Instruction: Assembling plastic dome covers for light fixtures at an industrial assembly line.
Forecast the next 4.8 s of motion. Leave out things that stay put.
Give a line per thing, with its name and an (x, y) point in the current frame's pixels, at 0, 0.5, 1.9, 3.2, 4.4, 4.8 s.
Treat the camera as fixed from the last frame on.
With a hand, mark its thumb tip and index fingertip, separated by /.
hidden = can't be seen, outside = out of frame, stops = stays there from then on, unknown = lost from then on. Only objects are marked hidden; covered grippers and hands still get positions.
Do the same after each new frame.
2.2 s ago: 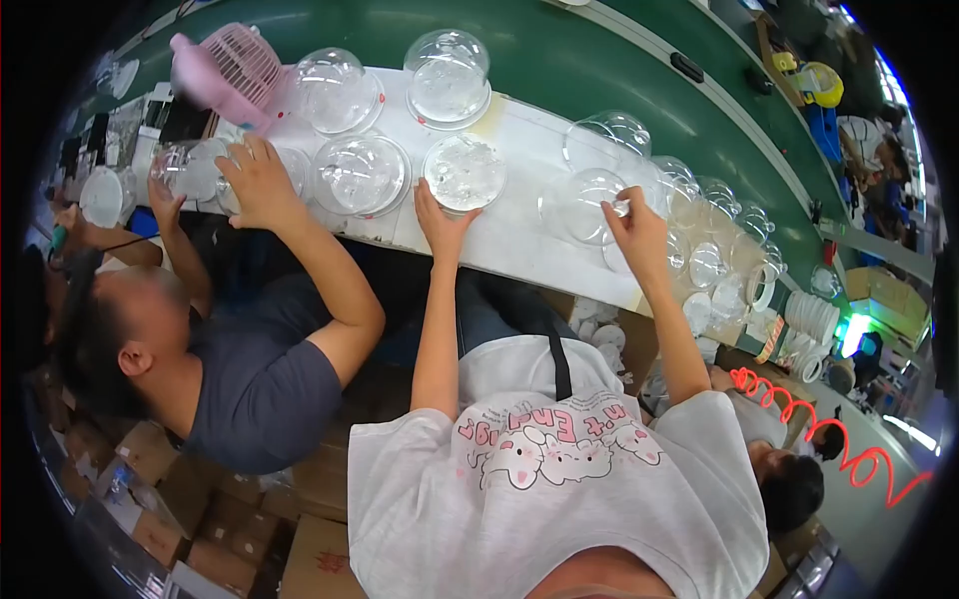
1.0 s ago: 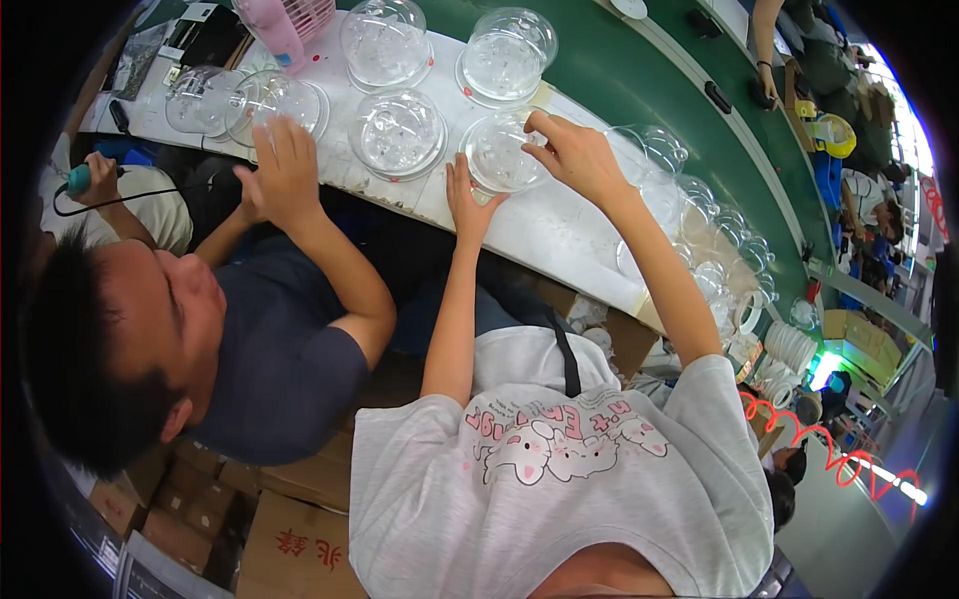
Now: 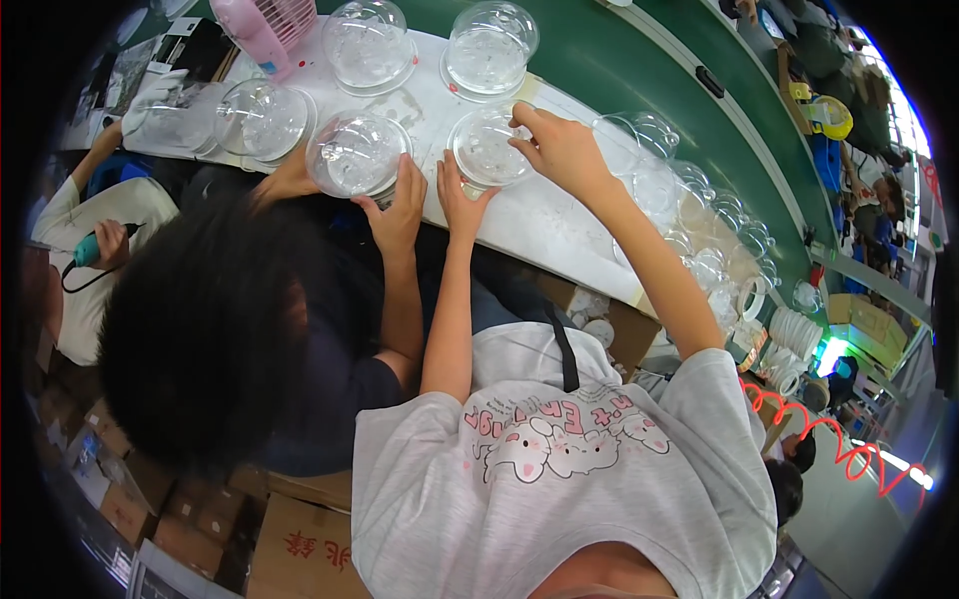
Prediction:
clear plastic dome cover: (493, 144) (496, 146) (456, 133) stops
white base with clear insert: (490, 150) (491, 151) (458, 140) stops
white plastic ring: (752, 297) (752, 297) (754, 300) (627, 214) (547, 198) (547, 198)
clear ornamental insert: hidden hidden (676, 316) (676, 316) (588, 288) (558, 256)
right hand: (516, 142)/(522, 126) (513, 144)/(521, 126) (741, 310)/(741, 310) (674, 311)/(684, 298) (678, 322)/(662, 314) (625, 277)/(633, 250)

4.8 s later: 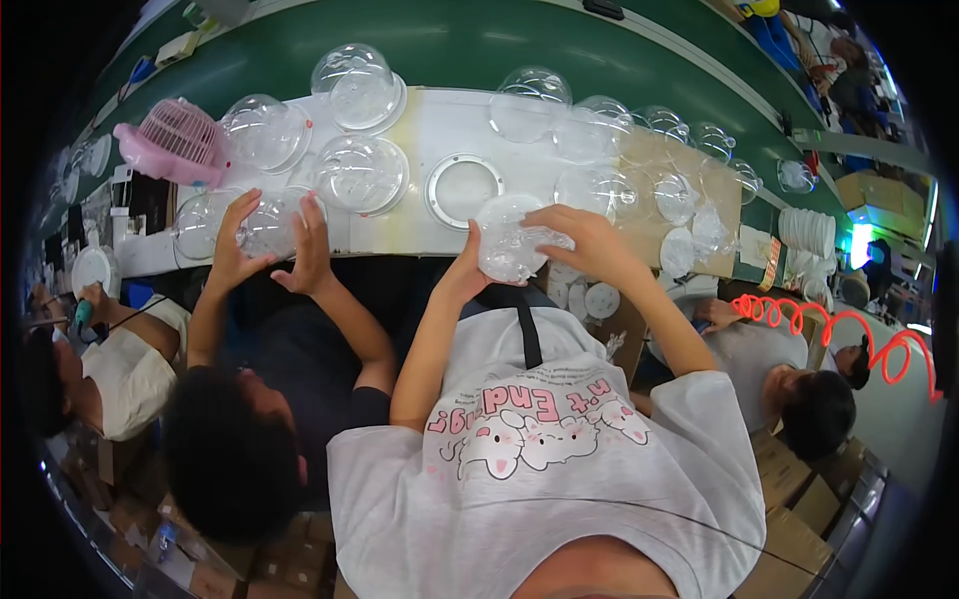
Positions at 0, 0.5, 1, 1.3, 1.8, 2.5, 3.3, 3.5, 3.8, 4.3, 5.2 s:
clear ornamental insert: (515, 238) (536, 187) (520, 186) (498, 179) (489, 181) (488, 182) (468, 187) (450, 188) (440, 191) (455, 188) (462, 181)
clear plastic dome cover: (596, 195) (596, 195) (596, 195) (596, 195) (596, 195) (596, 195) (596, 195) (596, 195) (595, 195) (563, 190) (451, 184)
left hand: (467, 216)/(515, 220) (458, 218)/(435, 191) (468, 220)/(446, 166) (478, 222)/(439, 167) (478, 225)/(442, 169) (477, 223)/(443, 169) (464, 224)/(442, 177) (449, 225)/(423, 181) (445, 230)/(414, 188) (454, 228)/(410, 187) (461, 226)/(415, 185)
right hand: (542, 240)/(536, 210) (564, 191)/(557, 183) (538, 172)/(533, 161) (504, 163)/(500, 153) (491, 172)/(483, 163) (486, 174)/(476, 164) (529, 191)/(536, 164) (690, 220)/(694, 213) (607, 207)/(625, 193) (588, 193)/(607, 186) (457, 188)/(464, 169)

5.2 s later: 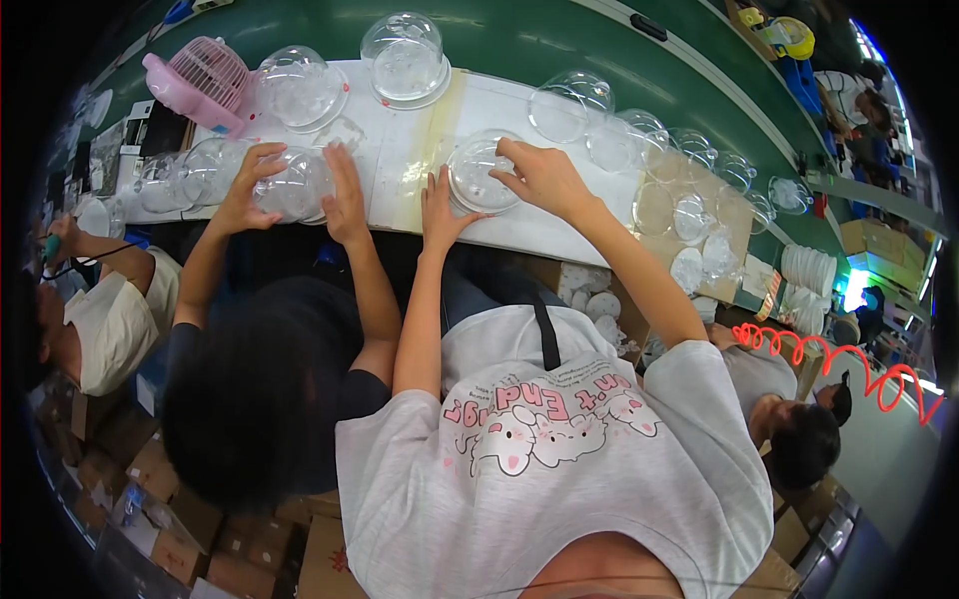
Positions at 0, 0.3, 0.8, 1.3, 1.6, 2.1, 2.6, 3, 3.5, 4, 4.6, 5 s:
right hand: (496, 173)/(506, 155) (501, 177)/(510, 161) (502, 173)/(509, 156) (501, 179)/(507, 164) (504, 180)/(511, 165) (498, 177)/(512, 164) (498, 179)/(512, 165) (497, 175)/(511, 162) (496, 182)/(502, 165) (501, 180)/(493, 146) (498, 183)/(493, 146) (565, 244)/(581, 209)

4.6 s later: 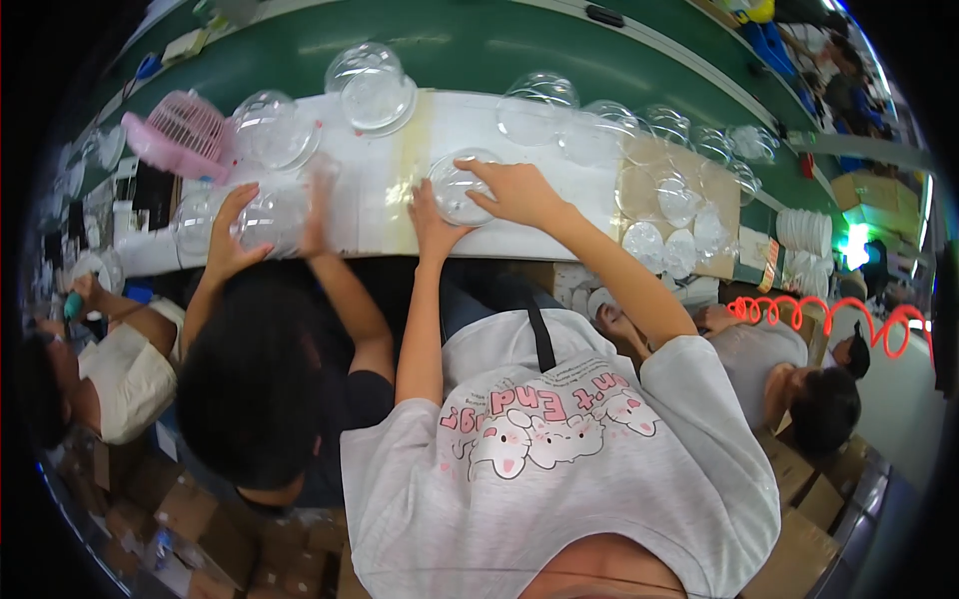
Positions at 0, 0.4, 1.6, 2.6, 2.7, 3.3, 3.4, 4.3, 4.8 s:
white plastic ring: (465, 190) (471, 193) (434, 151) stops
clear ornamental insert: (465, 187) (461, 191) (401, 165) stops
clear plastic dome cover: (466, 184) (469, 190) (417, 152) stops
clear plastic dome cover: (659, 136) (659, 136) (646, 130) (572, 204) (558, 202) stops
left hand: (476, 224)/(424, 181) (468, 224)/(431, 187) (463, 204)/(431, 177) (458, 173)/(437, 147) (459, 180)/(439, 154) (451, 176)/(432, 150) (454, 174)/(434, 148) (447, 168)/(427, 144) (454, 160)/(435, 135)
right hand: (470, 197)/(459, 161) (545, 245)/(556, 207) (656, 110)/(672, 109) (579, 203)/(590, 199) (559, 216)/(572, 209) (734, 196)/(749, 200) (787, 212)/(799, 228) (799, 229)/(806, 237) (792, 208)/(801, 218)

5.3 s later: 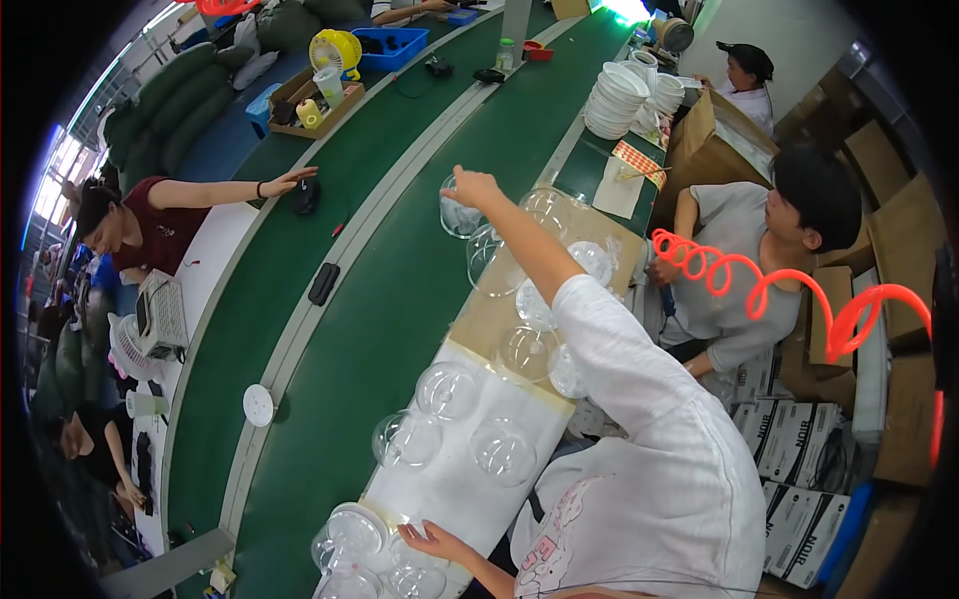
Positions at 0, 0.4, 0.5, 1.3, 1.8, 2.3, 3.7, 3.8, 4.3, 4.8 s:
clear plastic dome cover: (465, 207) (463, 207) (461, 208) (388, 219) (392, 533) (391, 578) (525, 574) (519, 563) (534, 488) (459, 319)
crumpled plastic wrap: (463, 213) (466, 209) (465, 213) (408, 274) (408, 274) (478, 342) hidden hidden hidden hidden
right hand: (440, 191)/(460, 172) (421, 221)/(432, 202) (425, 201)/(438, 185) (460, 162)/(474, 163) (439, 465)/(437, 451) (494, 334)/(474, 322) (478, 431)/(470, 434) (523, 488)/(517, 485) (592, 461)/(603, 434) (442, 286)/(450, 267)

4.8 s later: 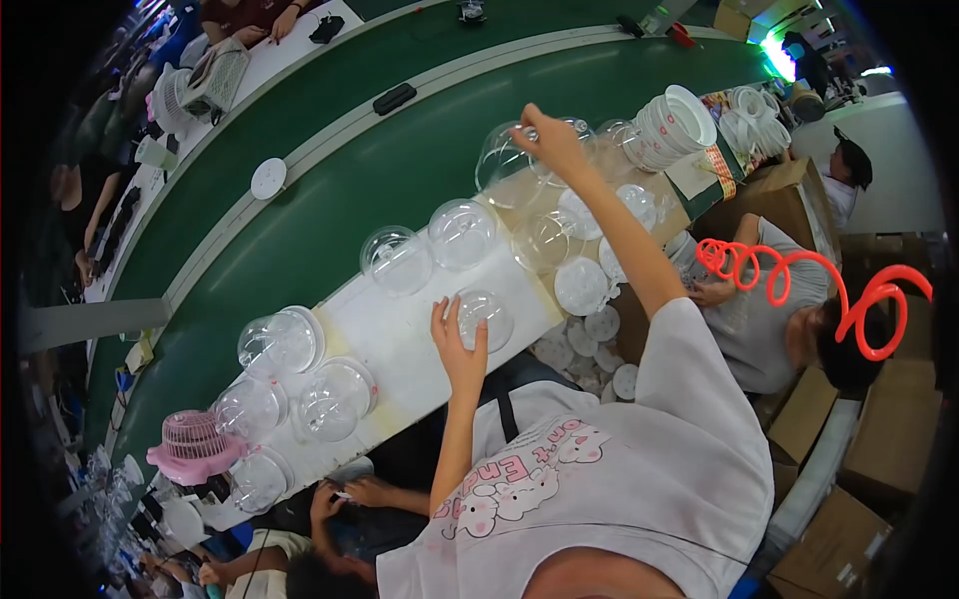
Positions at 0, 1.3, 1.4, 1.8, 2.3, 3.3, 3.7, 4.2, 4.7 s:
clear plastic dome cover: (517, 162) (509, 182) stops
white plastic ring: (689, 115) (689, 115) (689, 115) (689, 117) (602, 173) (419, 366) (411, 355) stops
clear ornamental insert: (581, 286) (581, 286) (581, 286) (581, 286) (581, 286) (597, 347) (471, 383) (437, 386) (437, 370)
right hand: (515, 132)/(530, 122) (510, 180)/(520, 156) (524, 160)/(535, 141) (671, 120)/(679, 122) (681, 220)/(659, 211) (622, 346)/(614, 323) (515, 384)/(494, 365) (468, 406)/(440, 358) (463, 363)/(460, 341)

